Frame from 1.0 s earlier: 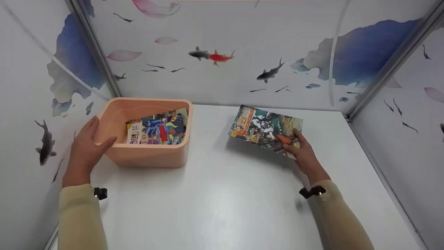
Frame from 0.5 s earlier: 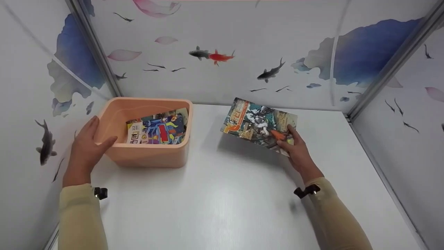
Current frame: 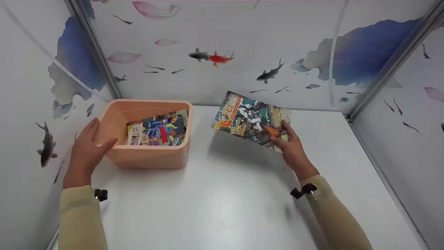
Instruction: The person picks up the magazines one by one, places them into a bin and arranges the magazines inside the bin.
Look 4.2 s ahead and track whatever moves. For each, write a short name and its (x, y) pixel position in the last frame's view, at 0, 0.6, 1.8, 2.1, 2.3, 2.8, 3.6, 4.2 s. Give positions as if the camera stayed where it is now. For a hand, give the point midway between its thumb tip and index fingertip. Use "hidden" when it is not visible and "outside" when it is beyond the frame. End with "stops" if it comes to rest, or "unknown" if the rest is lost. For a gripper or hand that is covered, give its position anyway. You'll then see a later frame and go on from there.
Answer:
magazine with teal and orange robot cover: (252, 121) (242, 114) (211, 107) (206, 106) (200, 106) (200, 106) (202, 106) (194, 110)
right hand: (279, 129) (272, 123) (243, 114) (237, 113) (233, 112) (232, 111) (232, 111) (221, 112)

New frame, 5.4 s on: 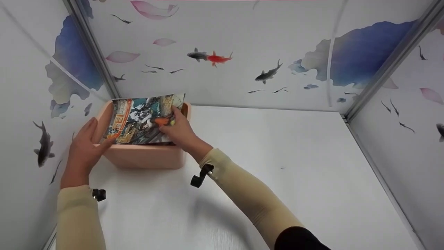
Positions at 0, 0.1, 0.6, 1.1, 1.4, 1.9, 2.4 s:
magazine with teal and orange robot cover: (144, 120) (144, 120) (143, 120) (148, 122) (151, 123) (153, 125) (153, 130)

